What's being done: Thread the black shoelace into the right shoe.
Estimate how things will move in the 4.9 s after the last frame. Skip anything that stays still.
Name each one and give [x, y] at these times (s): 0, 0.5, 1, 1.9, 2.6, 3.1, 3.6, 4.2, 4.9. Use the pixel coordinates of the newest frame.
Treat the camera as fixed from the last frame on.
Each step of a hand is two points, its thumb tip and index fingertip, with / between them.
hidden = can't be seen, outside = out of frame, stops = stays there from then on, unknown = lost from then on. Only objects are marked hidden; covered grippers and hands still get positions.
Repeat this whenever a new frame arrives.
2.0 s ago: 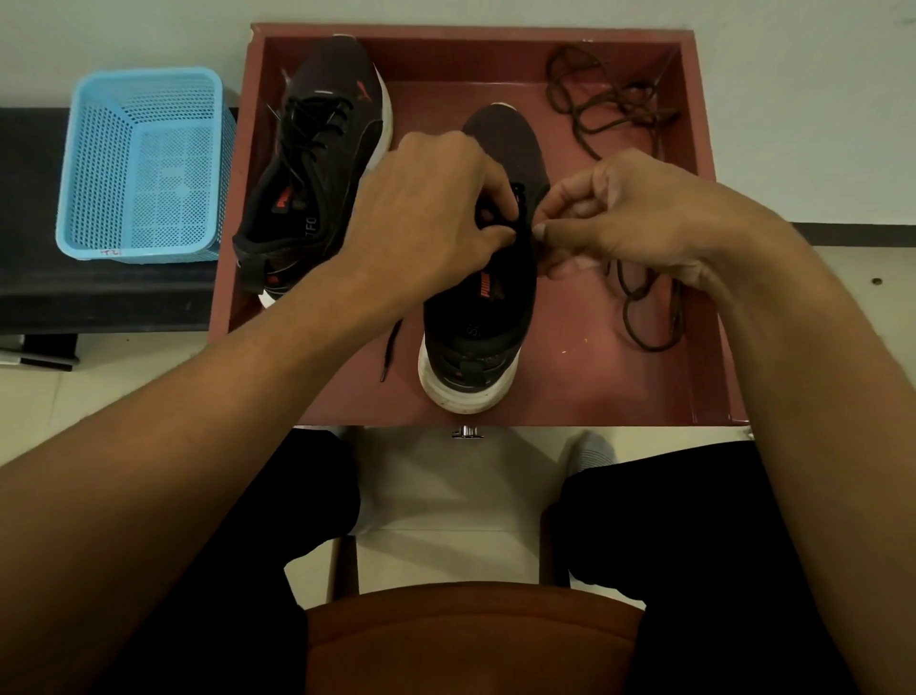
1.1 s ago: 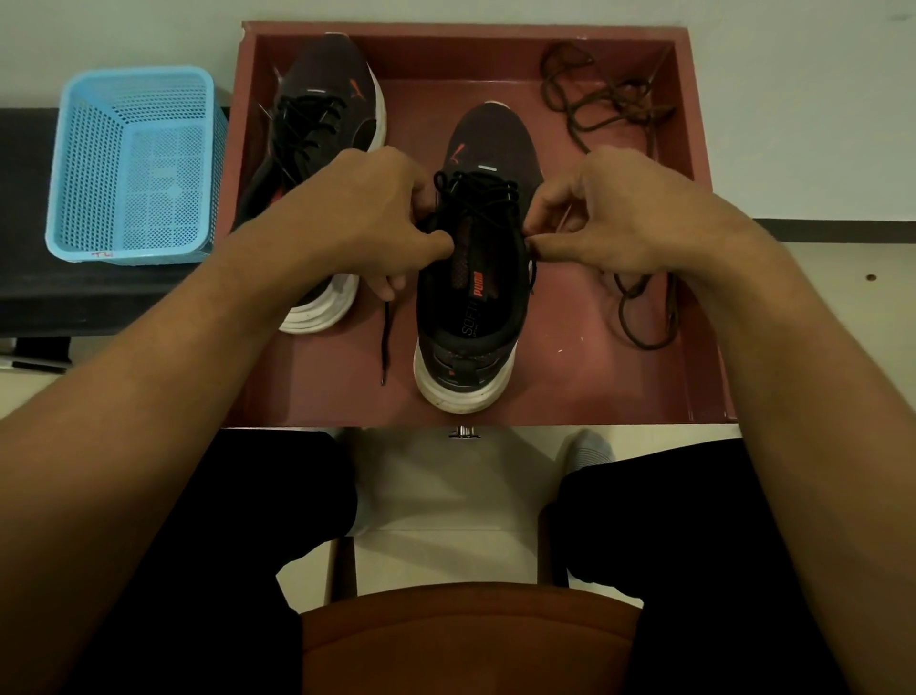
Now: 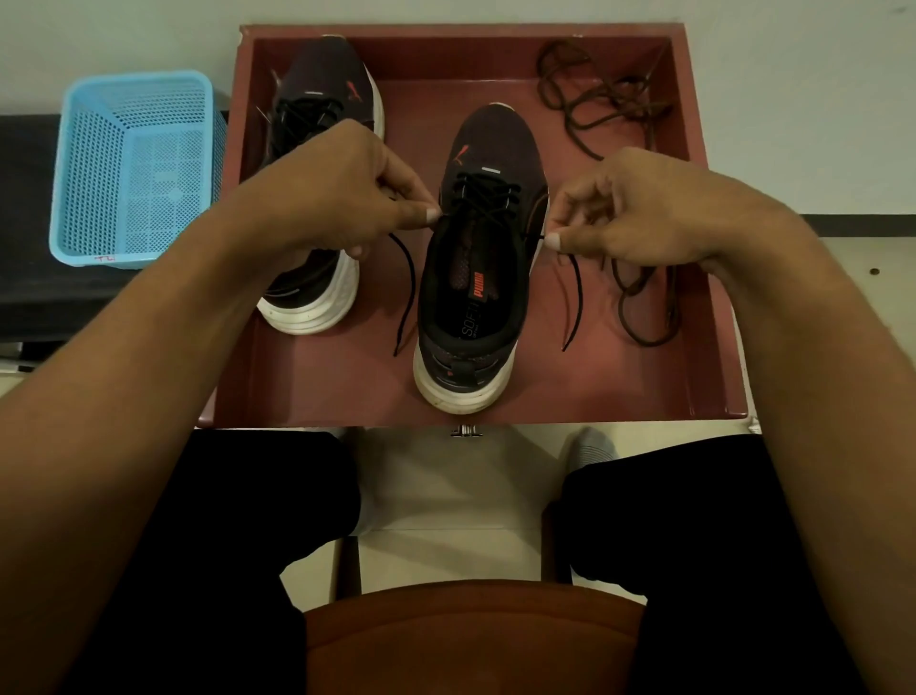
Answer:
black shoelace: [484, 196] [479, 191] [479, 187] [455, 208] [453, 209] [451, 206] [452, 203] [445, 205] [475, 191]
left hand: [437, 206]/[437, 218] [431, 203]/[429, 218] [452, 181]/[434, 202] [436, 236]/[437, 239] [439, 238]/[433, 235] [443, 238]/[433, 236] [433, 224]/[437, 229] [393, 263]/[394, 275] [407, 242]/[432, 243]
right hand: [545, 241]/[550, 250] [558, 214]/[565, 229] [570, 97]/[591, 153] [469, 227]/[465, 224] [455, 225]/[455, 224] [451, 226]/[451, 225] [447, 242]/[475, 230] [462, 245]/[464, 224] [503, 230]/[512, 191]

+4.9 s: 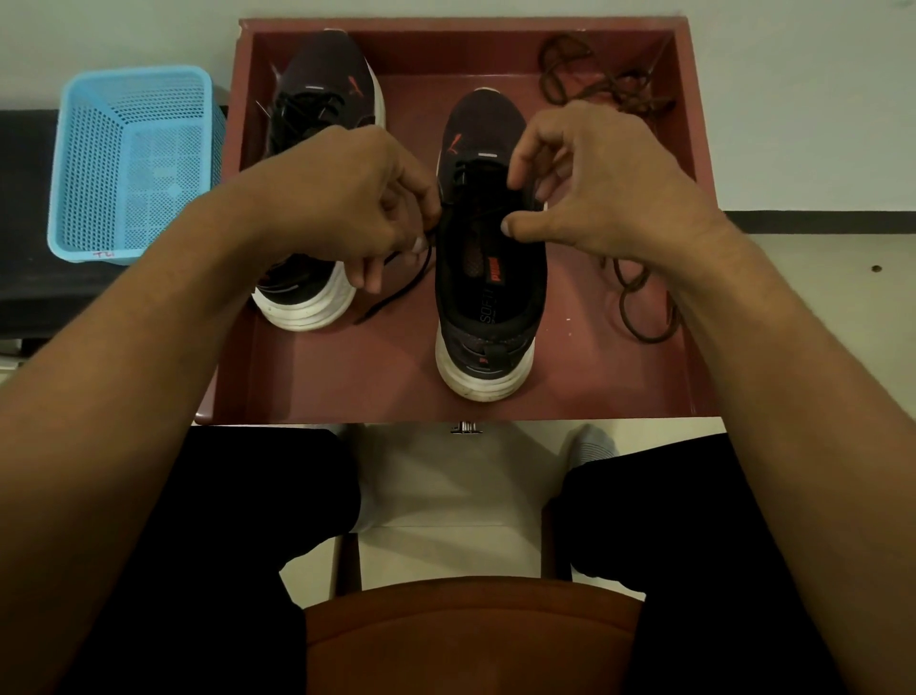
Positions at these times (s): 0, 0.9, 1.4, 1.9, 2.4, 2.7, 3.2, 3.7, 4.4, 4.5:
black shoelace: [477, 186] [487, 183] [490, 175] [478, 138] [486, 159] [498, 176] [510, 191] [520, 206] stops
left hand: [408, 238]/[433, 239] [439, 179]/[446, 180] [451, 64]/[441, 126] [463, 60]/[478, 85] [440, 85]/[422, 57] [517, 132]/[516, 124] [504, 191]/[499, 185] [512, 216]/[514, 207] [527, 228]/[513, 208] [520, 226]/[511, 210]
right hand: [505, 225]/[514, 187] [542, 168]/[538, 152] [531, 138]/[518, 128] [480, 181]/[458, 139] [522, 122]/[526, 140] [517, 121]/[522, 155] [529, 246]/[539, 240] [541, 240]/[537, 231] stops

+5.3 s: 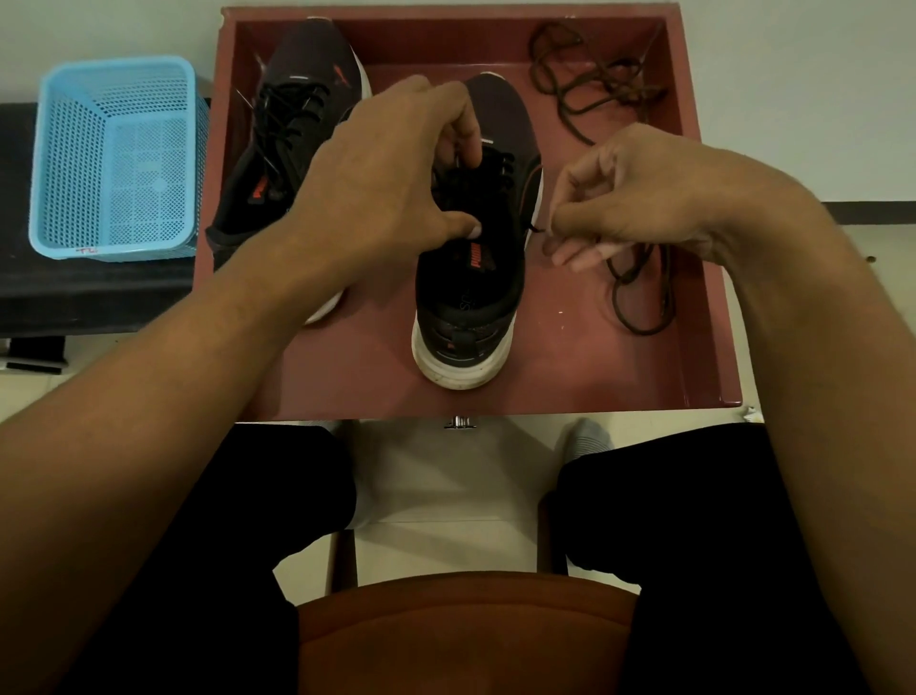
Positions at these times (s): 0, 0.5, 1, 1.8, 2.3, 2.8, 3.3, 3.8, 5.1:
black shoelace: [491, 183] [472, 176] [472, 176] [473, 173] [461, 176] [462, 174] [467, 176] [446, 150] [464, 173]
left hand: [487, 230]/[469, 161] [446, 217]/[416, 144] [414, 212]/[408, 217] [426, 201]/[422, 207] [388, 214]/[386, 223] [401, 185]/[383, 210] [455, 125]/[431, 161] [456, 110]/[450, 87] [410, 145]/[364, 179]
right hand: [552, 232]/[549, 240] [541, 233]/[535, 219] [535, 245]/[538, 245] [523, 220]/[523, 223] [556, 226]/[564, 229] [553, 164]/[582, 208] [559, 39]/[568, 55] [458, 159]/[453, 150] [529, 119]/[550, 147]

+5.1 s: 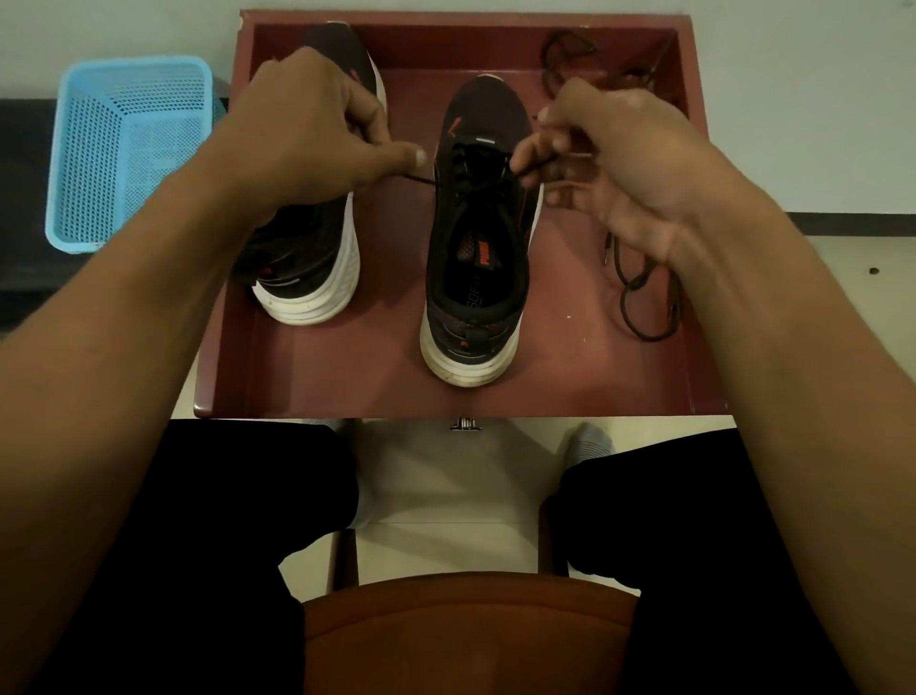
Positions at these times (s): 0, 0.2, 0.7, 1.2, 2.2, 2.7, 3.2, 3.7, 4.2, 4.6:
black shoelace: [479, 178] [479, 181] [478, 186] [482, 190] [494, 155] [493, 161] [500, 164] [502, 172] [496, 163] [486, 162]
left hand: [428, 149]/[380, 182] [397, 163]/[369, 180] [416, 168]/[407, 163] [441, 203]/[434, 206] [481, 146]/[487, 172] [478, 165]/[487, 154] [483, 188]/[481, 174] [488, 195]/[480, 180] [489, 178]/[473, 160] [466, 176]/[477, 157]
right hand: [545, 126]/[565, 154] [554, 139]/[582, 161] [516, 205]/[517, 200] [524, 222]/[527, 223] [507, 161]/[505, 175] [507, 173]/[503, 165] [499, 164]/[504, 161] [508, 180]/[493, 157] [510, 169]/[516, 139] [501, 168]/[507, 125]

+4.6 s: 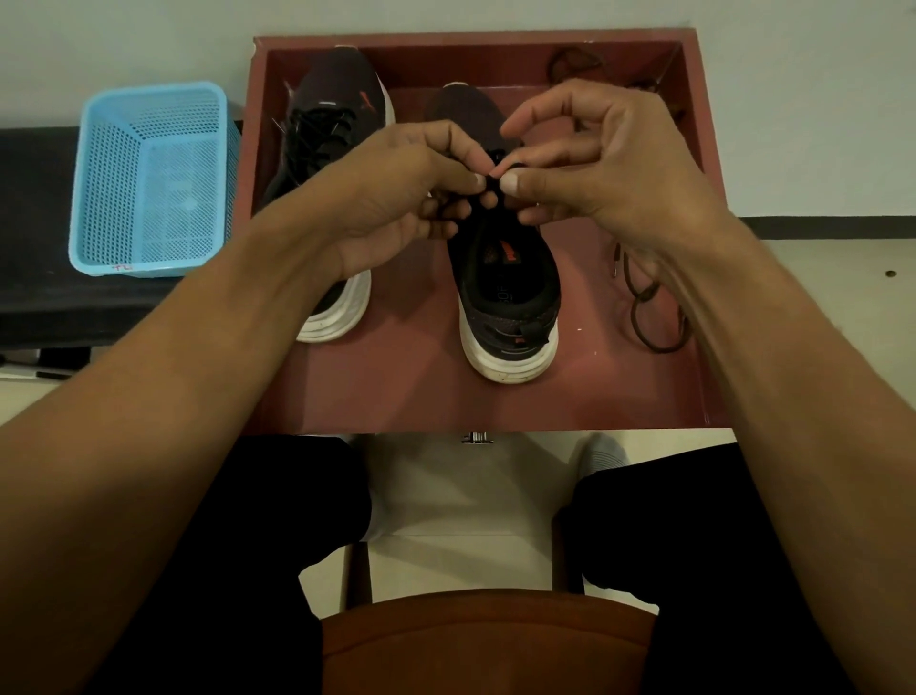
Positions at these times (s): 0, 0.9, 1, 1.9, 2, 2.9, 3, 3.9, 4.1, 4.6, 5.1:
black sneaker with white sole: [501, 244] [501, 244] [501, 244] [501, 244] [501, 244] [501, 244] [501, 244] [486, 223] [478, 218] [433, 202] [429, 188]
black shoelace: [494, 181] [495, 181] [490, 180] [485, 186] [488, 185] [490, 192] [492, 192] [422, 126] stops
left hand: [475, 195]/[485, 176] [489, 190]/[482, 168] [489, 187]/[482, 174] [483, 171]/[479, 200] [485, 166]/[478, 194] [462, 178]/[439, 218] [463, 176]/[443, 220] [491, 238]/[453, 198] [472, 230]/[442, 192] [417, 205]/[399, 184] [415, 184]/[398, 160]
right hand: [509, 187]/[515, 144] [494, 190]/[504, 171] [495, 189]/[502, 175] [504, 192]/[507, 185] [511, 188]/[515, 181] [537, 224]/[543, 214] [537, 224]/[544, 214] [523, 253]/[514, 187] [508, 249]/[503, 183] [454, 224]/[459, 168] [455, 203]/[451, 151]

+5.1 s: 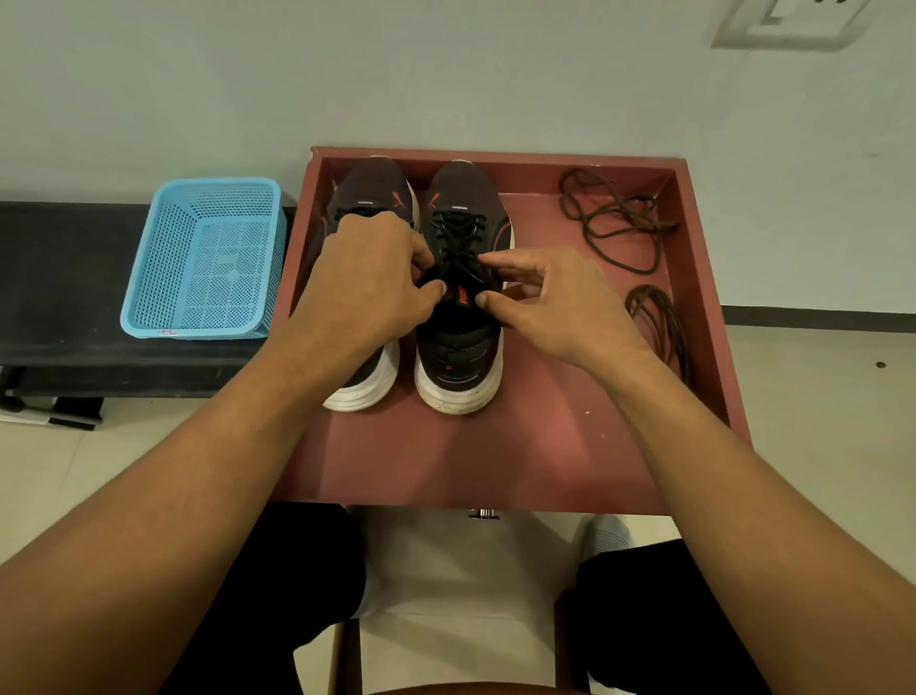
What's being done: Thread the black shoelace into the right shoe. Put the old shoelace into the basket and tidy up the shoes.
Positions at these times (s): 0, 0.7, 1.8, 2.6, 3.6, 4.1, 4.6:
black sneaker with white sole: [461, 288] [471, 316] stops
brown shoelace: [615, 216] [615, 216] [614, 216] [696, 164] [655, 164] [514, 206] [609, 236]
left hand: [445, 278]/[430, 256] [520, 255]/[501, 179] [539, 216]/[536, 171] [585, 159]/[595, 195] [586, 98]/[628, 165] [512, 109]/[548, 121] [559, 179]/[568, 235]
right hand: [480, 296]/[477, 251] [556, 240]/[569, 196] [615, 154]/[616, 152] [763, 105]/[752, 101] [659, 184]/[641, 174] [518, 270]/[503, 265] [585, 186]/[587, 204]

